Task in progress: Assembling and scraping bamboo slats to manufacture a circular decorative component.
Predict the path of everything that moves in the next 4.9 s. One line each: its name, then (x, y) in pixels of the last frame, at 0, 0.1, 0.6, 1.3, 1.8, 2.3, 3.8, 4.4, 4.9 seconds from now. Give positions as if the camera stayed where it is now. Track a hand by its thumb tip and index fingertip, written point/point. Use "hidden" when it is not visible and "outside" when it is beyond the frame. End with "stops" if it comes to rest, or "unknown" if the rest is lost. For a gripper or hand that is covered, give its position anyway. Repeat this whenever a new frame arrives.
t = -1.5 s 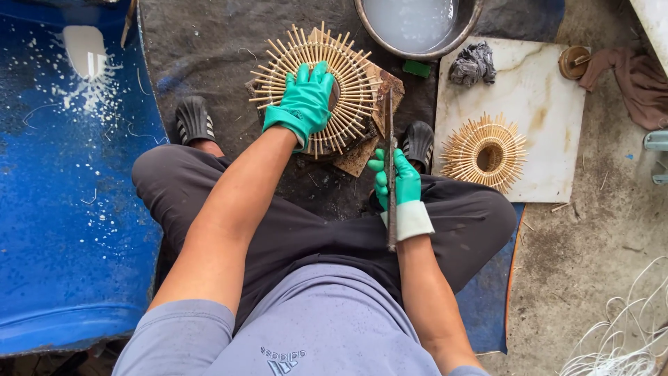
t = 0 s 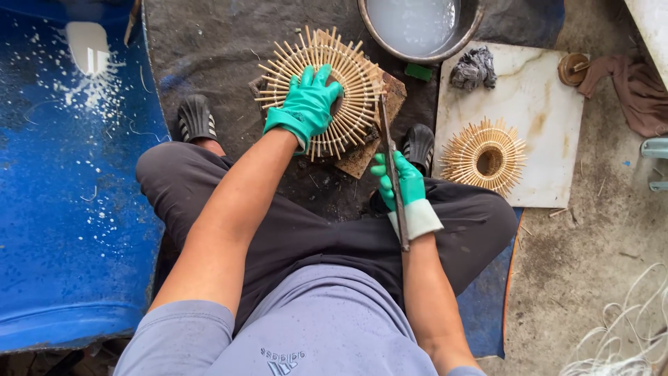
flat bamboo spoked ring: (318, 92) (320, 94) (318, 90) (321, 88) (322, 87) (322, 89) (322, 77) (276, 45) (351, 42)
long dark metal blade: (394, 170) (396, 171) (394, 171) (396, 168) (392, 168) (391, 170) (342, 108) (407, 116) (460, 123)
left hand: (327, 113)/(339, 96) (330, 117)/(339, 102) (332, 116)/(328, 77) (336, 115)/(335, 84) (332, 114)/(338, 82) (333, 114)/(338, 84) (287, 99)/(287, 97) (234, 113)/(232, 102) (283, 100)/(287, 87)
right hand: (399, 153)/(379, 157) (405, 153)/(384, 156) (405, 153)/(384, 155) (406, 150)/(385, 152) (399, 150)/(379, 154) (398, 150)/(376, 153) (343, 127)/(347, 128) (406, 125)/(417, 114) (478, 119)/(441, 104)

